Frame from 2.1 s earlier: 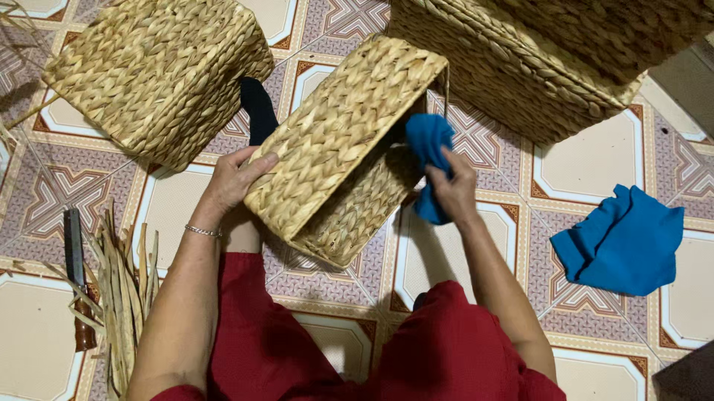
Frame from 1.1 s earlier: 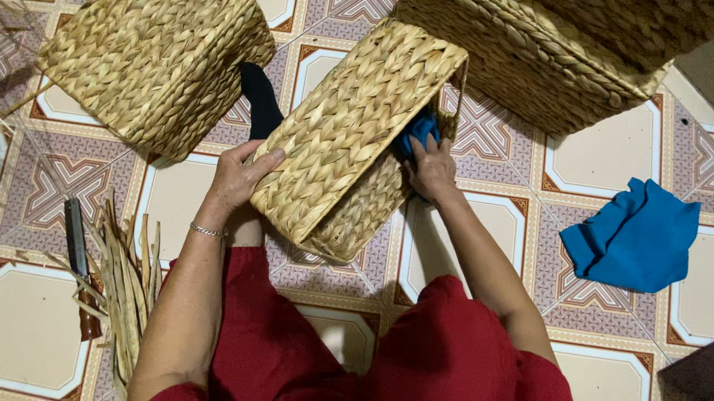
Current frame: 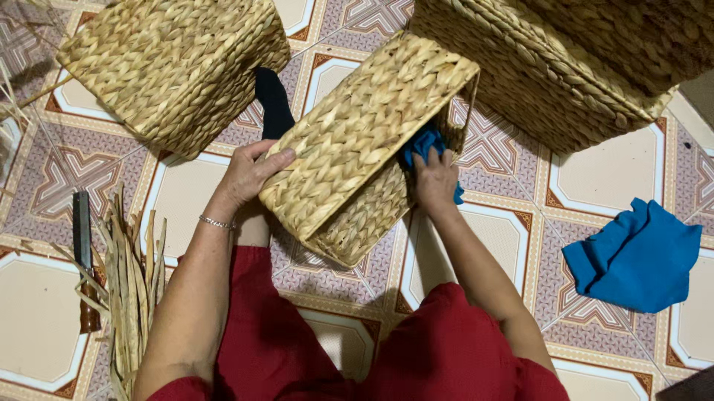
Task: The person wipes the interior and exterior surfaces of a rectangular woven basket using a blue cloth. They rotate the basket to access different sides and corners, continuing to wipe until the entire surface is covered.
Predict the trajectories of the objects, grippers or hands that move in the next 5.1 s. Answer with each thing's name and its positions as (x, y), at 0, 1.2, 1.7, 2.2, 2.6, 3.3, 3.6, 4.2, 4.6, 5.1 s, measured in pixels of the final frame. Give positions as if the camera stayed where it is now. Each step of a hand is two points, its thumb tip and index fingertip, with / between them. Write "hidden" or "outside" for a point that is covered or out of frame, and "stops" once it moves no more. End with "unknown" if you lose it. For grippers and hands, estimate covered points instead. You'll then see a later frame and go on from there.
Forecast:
bunched blue wiping cloth: (425, 147) (378, 184) (372, 218) (375, 210) (391, 204) (353, 247) (439, 162) (353, 250) (446, 162) (371, 232)
right hand: (416, 169)/(417, 147) (378, 208)/(375, 193) (385, 227)/(377, 215) (385, 231)/(371, 216) (405, 218)/(404, 200) (363, 269)/(357, 250) (440, 189)/(444, 169) (365, 274)/(359, 254) (445, 193)/(449, 170) (384, 262)/(372, 239)

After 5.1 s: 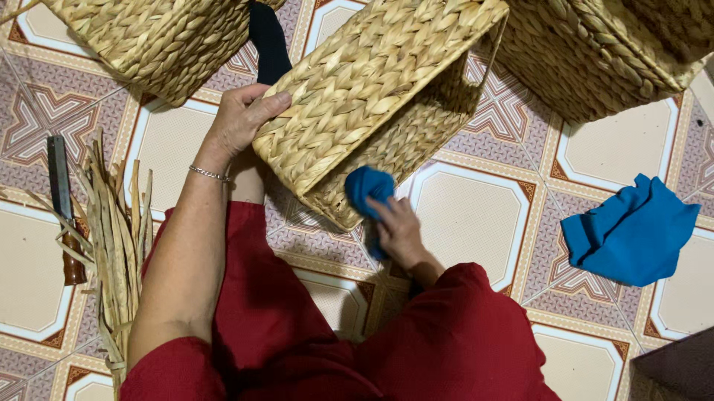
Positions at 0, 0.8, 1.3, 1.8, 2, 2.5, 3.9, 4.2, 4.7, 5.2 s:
small rectangular woven basket: (379, 102) (377, 99) (381, 99) (389, 99) (392, 101) (391, 107) (399, 121) (392, 130) (404, 117) (382, 138)
bunched blue wiping cloth: (369, 194) (431, 132) (358, 205) (451, 158) (424, 181) (387, 179) (572, 112) (501, 72) (349, 215) (464, 36)
left hand: (285, 99)/(287, 103) (284, 101)/(287, 103) (289, 104)/(290, 107) (299, 112)/(298, 106) (307, 118)/(302, 112) (301, 117)/(300, 113) (321, 134)/(310, 120) (312, 125)/(310, 119) (306, 120)/(309, 135) (293, 119)/(314, 125)
right hand: (381, 225)/(370, 201) (429, 166)/(427, 139) (372, 224)/(366, 202) (406, 130)/(410, 111) (389, 156)/(385, 150) (386, 184)/(384, 165) (557, 131)/(573, 112) (477, 107)/(493, 79) (386, 245)/(349, 226) (459, 88)/(470, 39)

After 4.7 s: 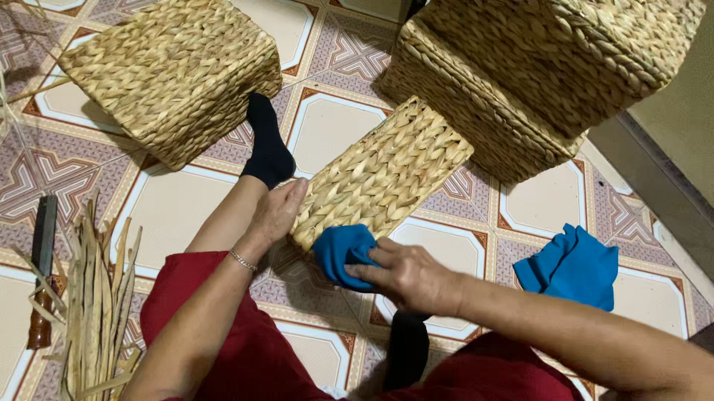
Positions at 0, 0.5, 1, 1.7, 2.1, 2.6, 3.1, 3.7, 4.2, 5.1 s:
small rectangular woven basket: (382, 182) (366, 197) (387, 183) (381, 186) (382, 191) (384, 196) (387, 193) (383, 194) (380, 198) (392, 180)
bunched blue wiping cloth: (346, 256) (422, 125) (316, 249) (371, 170) (338, 214) (372, 174) (343, 203) (349, 223) (480, 109) (496, 154)
left hand: (303, 184)/(303, 197) (294, 182)/(308, 188) (296, 192)/(311, 193) (283, 184)/(304, 191) (290, 192)/(305, 193) (288, 190)/(306, 194) (298, 197)/(310, 190) (293, 196)/(310, 195) (278, 207)/(300, 207) (293, 211)/(301, 203)
right hand: (378, 282)/(347, 265) (422, 160)/(426, 127) (345, 269)/(316, 256) (375, 209)/(369, 182) (389, 231)/(365, 217) (377, 209)/(367, 182) (391, 222)/(363, 212) (368, 251)/(358, 228) (471, 141)/(475, 121) (494, 147)/(500, 135)

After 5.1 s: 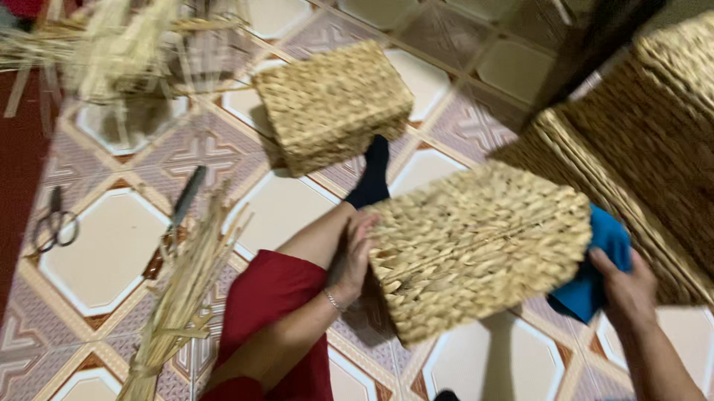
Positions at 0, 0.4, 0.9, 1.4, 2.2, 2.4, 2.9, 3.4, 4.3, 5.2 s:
small rectangular woven basket: (474, 247) (450, 264) (456, 266) (447, 264) (460, 271) (456, 273) (461, 273) (456, 273) (453, 268) (457, 266)
bunched blue wiping cloth: (596, 262) (574, 288) (469, 277) (530, 268) (437, 271) (551, 247) (405, 234) (542, 224) (537, 254) (548, 284)
left hand: (374, 242)/(383, 237) (381, 258)/(385, 236) (396, 276)/(396, 249) (386, 239)/(370, 217) (382, 239)/(373, 225) (382, 240)/(373, 225) (363, 232)/(374, 226) (373, 235)/(375, 227) (376, 236)/(376, 224) (383, 237)/(376, 223)
right hand: (596, 254)/(607, 243) (582, 277)/(590, 271) (468, 312)/(470, 288) (532, 293)/(534, 277) (451, 304)/(443, 284) (548, 274)/(555, 255) (415, 264)/(400, 239) (534, 242)/(537, 221) (527, 284)/(531, 260) (555, 316)/(554, 296)

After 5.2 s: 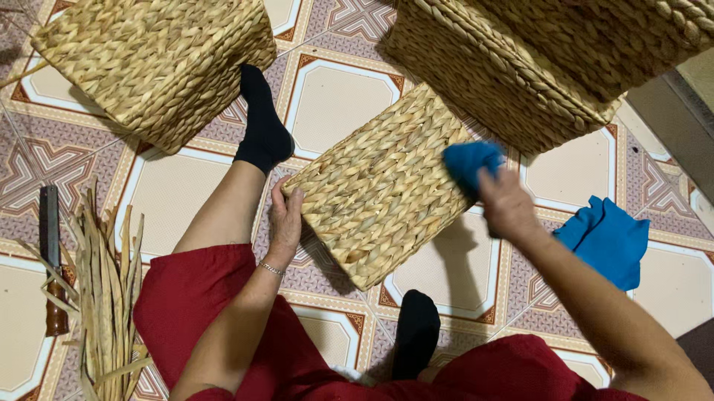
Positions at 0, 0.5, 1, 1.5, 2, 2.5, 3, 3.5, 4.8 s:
small rectangular woven basket: (385, 186) (387, 181) (386, 186) (389, 190) (384, 196) (403, 185) (388, 198) (391, 184) (390, 186)
bunched blue wiping cloth: (472, 168) (358, 253) (474, 151) (364, 172) (434, 108) (300, 203) (435, 110) (323, 227) (500, 148)
left hand: (298, 190)/(288, 177) (294, 190)/(286, 177) (297, 190)/(287, 177) (286, 191)/(286, 179) (301, 193)/(290, 180) (282, 195)/(292, 180) (296, 193)/(292, 180) (289, 190)/(288, 176) (295, 187)/(291, 175)
right hand: (485, 195)/(479, 177) (388, 274)/(366, 250) (477, 176)/(477, 157) (369, 214)/(357, 189) (442, 134)/(433, 109) (327, 224)/(305, 203) (440, 131)/(434, 109) (355, 251)/(333, 231) (497, 167)/(505, 152)

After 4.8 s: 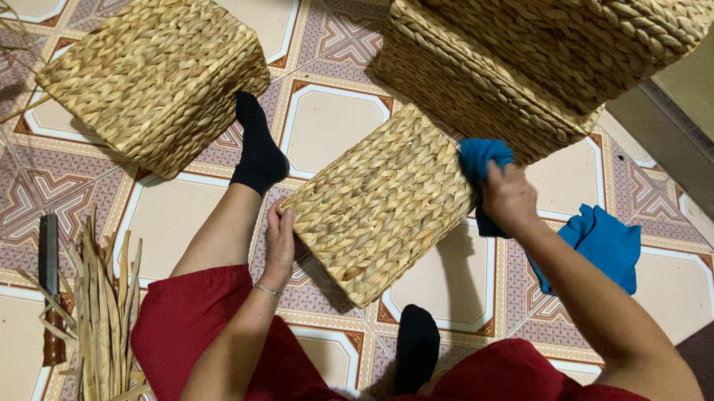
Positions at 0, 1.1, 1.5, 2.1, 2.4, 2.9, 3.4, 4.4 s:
small rectangular woven basket: (382, 205) (379, 168) (389, 175) (400, 180) (398, 189) (401, 183) stops
bunched blue wiping cloth: (485, 166) (485, 171) (486, 105) (412, 138) (454, 116) (390, 147) (382, 159) (360, 189)
left hand: (289, 210)/(285, 198) (350, 242)/(306, 203) (363, 265)/(326, 226) (367, 266)/(329, 228) (369, 267)/(331, 231) (368, 265)/(332, 231) (371, 264)/(334, 232) (368, 261)/(327, 228)
right hand: (483, 184)/(490, 170) (488, 144)/(485, 137) (484, 137)/(489, 117) (423, 174)/(416, 147) (444, 158)/(441, 124) (407, 181)/(398, 151) (395, 196)/(379, 170) (384, 223)/(361, 195)

